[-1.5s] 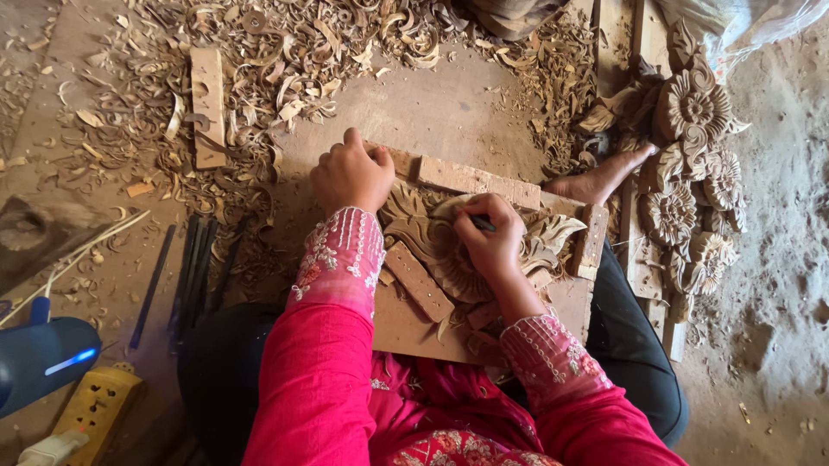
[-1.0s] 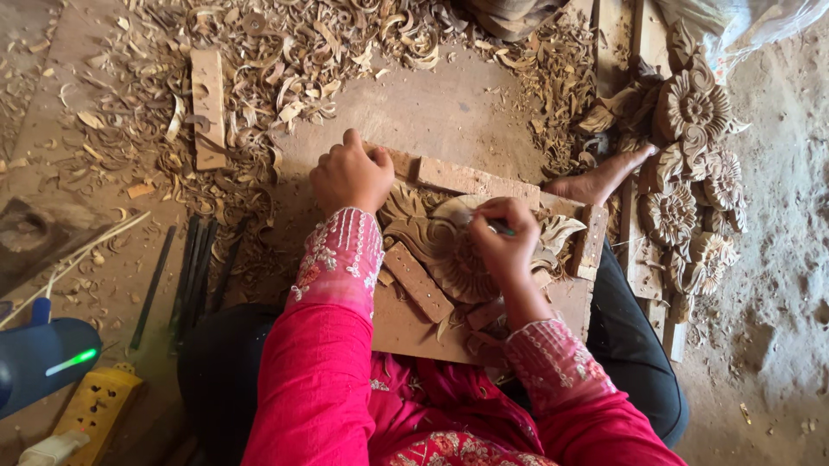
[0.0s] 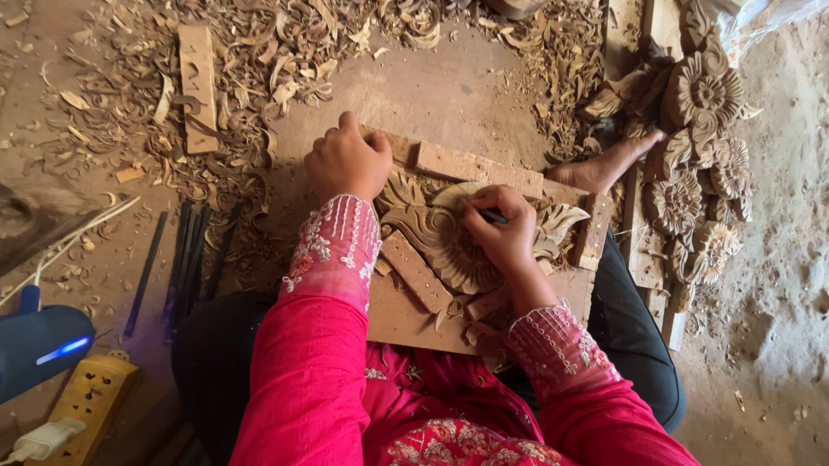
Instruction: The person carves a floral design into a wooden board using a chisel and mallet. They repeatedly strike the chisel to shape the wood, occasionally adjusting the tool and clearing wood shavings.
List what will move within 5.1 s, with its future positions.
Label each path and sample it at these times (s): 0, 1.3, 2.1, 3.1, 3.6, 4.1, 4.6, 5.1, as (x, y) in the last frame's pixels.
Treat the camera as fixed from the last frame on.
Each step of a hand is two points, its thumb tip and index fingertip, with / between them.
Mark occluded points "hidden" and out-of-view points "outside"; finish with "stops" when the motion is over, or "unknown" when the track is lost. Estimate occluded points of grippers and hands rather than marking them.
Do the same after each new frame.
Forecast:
short teal pencil: (491, 215) (518, 229) (119, 257) (160, 250) (163, 239) stops
left hand: (374, 134)/(351, 133) (387, 145)/(362, 116) (83, 336)/(75, 332) (184, 288)/(182, 284) (90, 281)/(83, 278) (171, 291)/(173, 285) (188, 298)/(175, 293) (171, 292)/(164, 289)
right hand: (471, 210)/(479, 207) (504, 231)/(509, 232) (455, 314)/(478, 292) (460, 312)/(481, 290) (453, 312)/(475, 291) stops

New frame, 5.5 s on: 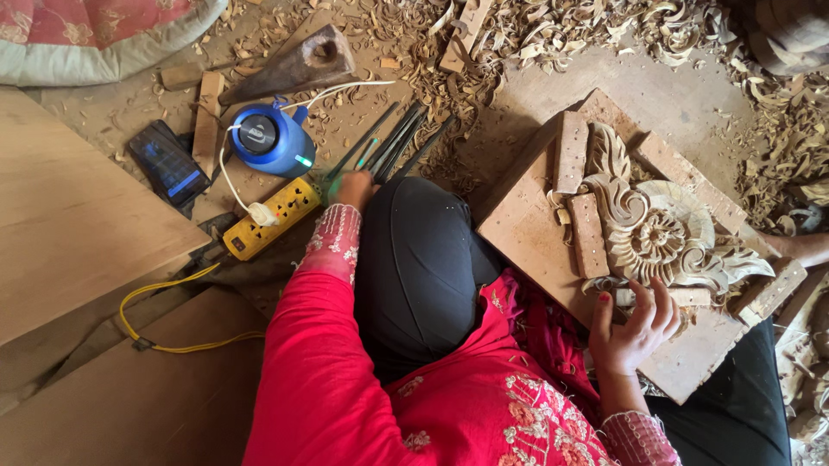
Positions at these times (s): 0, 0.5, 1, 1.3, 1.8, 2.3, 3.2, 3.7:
long steel chisel: hidden hidden hidden hidden (373, 116) (747, 261) (617, 179) (669, 133)
wooden block mallet: hidden hidden hidden hidden hidden hidden outside (774, 321)
left hand: (383, 186)/(371, 179) (372, 181)/(365, 183) (396, 173)/(387, 177) (397, 176)/(405, 169) (406, 163)/(398, 161) (709, 297)/(701, 297) (633, 208)/(625, 198) (686, 152)/(676, 151)
right hand: (606, 294)/(635, 283) (609, 295)/(638, 285) (611, 307)/(643, 297) (676, 313)/(727, 309) (805, 272)/(791, 278) outside outside (757, 360)/(811, 339)

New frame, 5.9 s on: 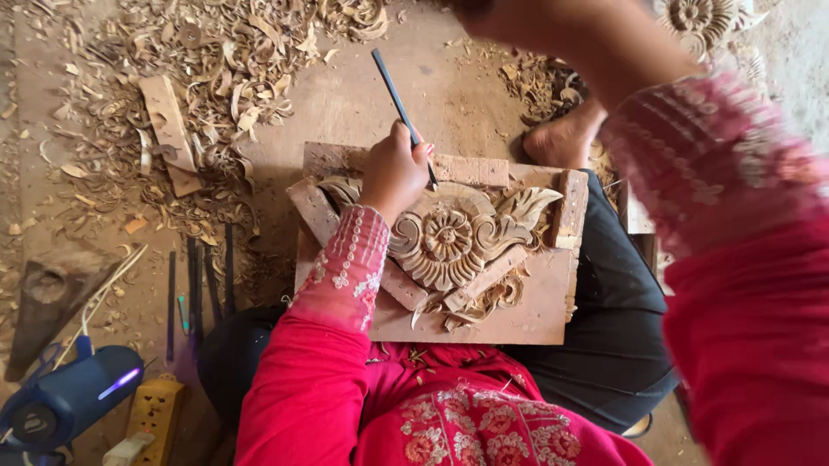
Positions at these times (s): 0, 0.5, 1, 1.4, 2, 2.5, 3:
long steel chisel: (404, 119) (411, 111) (425, 119) (436, 119) (448, 127) (467, 138) (474, 138)
wooden block mallet: hidden (489, 22) (525, 30) (559, 38) (601, 53) (595, 49) (589, 104)
left hand: (425, 141)/(414, 141) (430, 143)/(420, 140) (435, 150)/(427, 140) (443, 155)/(432, 143) (444, 165)/(440, 144) (444, 171)/(446, 156) (439, 174)/(452, 154)

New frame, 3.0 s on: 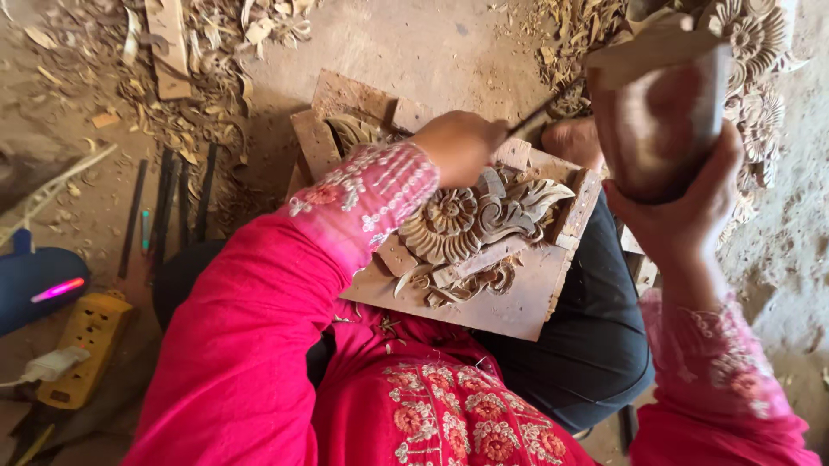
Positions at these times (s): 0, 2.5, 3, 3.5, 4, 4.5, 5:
long steel chisel: (521, 126) (424, 94) (444, 83) (457, 92) (483, 110) (497, 112) (509, 120)
wooden block mallet: (655, 116) outside outside (527, 9) (566, 24) (695, 41) (702, 55)
left hand: (475, 154)/(492, 137) (443, 121)/(428, 117) (454, 126)/(440, 116) (463, 128)/(451, 116) (473, 140)/(467, 126) (468, 148)/(476, 134) (468, 155)/(476, 139)
right hand: (609, 183)/(715, 130) (507, 21)/outside unknown

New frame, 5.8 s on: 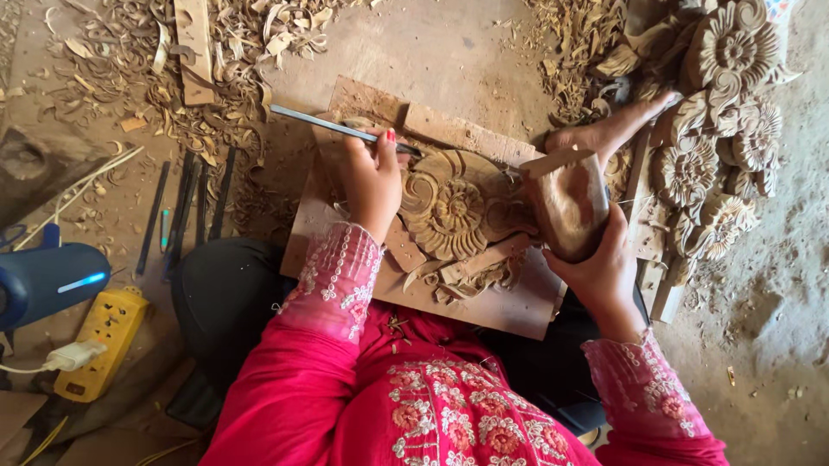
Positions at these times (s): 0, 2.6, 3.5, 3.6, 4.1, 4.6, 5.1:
long steel chisel: (346, 131) (438, 99) (461, 113) (465, 110) (476, 125) (397, 117) (548, 130)
wooden block mallet: (567, 203) (506, 22) (544, 47) (632, 33) (574, 73) (571, 238) (576, 244)
left hand: (391, 135)/(383, 133) (446, 133)/(430, 118) (457, 141)/(446, 131) (460, 145)/(449, 127) (462, 156)/(456, 140) (444, 146)/(441, 145) (525, 153)/(536, 137)
right hand: (547, 252)/(610, 202) (557, 32)/(572, 13) (614, 35)/(608, 41) (623, 35)/(617, 42) (595, 122)/(646, 51) (560, 295)/(614, 236) (564, 301)/(615, 242)

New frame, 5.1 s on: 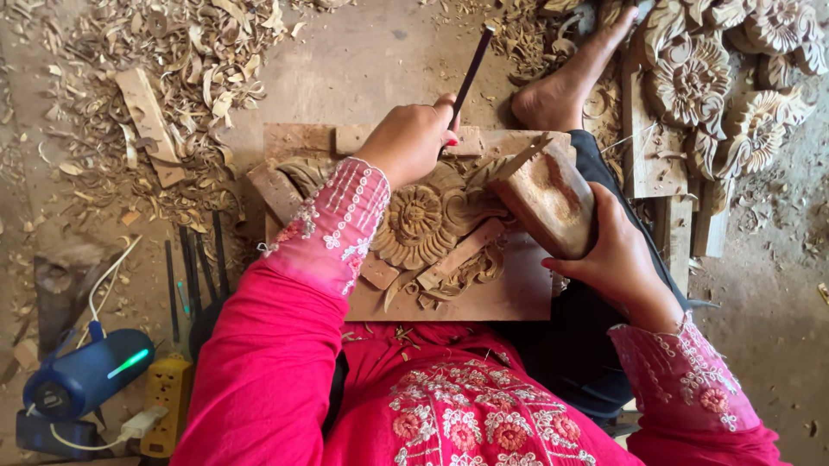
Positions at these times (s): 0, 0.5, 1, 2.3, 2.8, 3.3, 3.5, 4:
long steel chisel: (462, 93) (508, 96) (502, 109) (483, 99) (457, 122) (446, 112) (415, 149) (497, 97)
wooden block mallet: (547, 198) (625, 126) (615, 70) (706, 45) (600, 35) (600, 60) (599, 68) (585, 192)
left hand: (448, 127)/(455, 105) (463, 132)/(467, 127) (463, 139)/(468, 129) (464, 131)/(469, 109) (465, 133)/(454, 120) (447, 136)/(443, 122) (433, 173)/(436, 177) (492, 127)/(485, 128)
right hand: (550, 263)/(591, 182) (578, 195)/(639, 134) (610, 128)/(725, 49) (654, 59)/outside (628, 70)/(669, 5) unknown

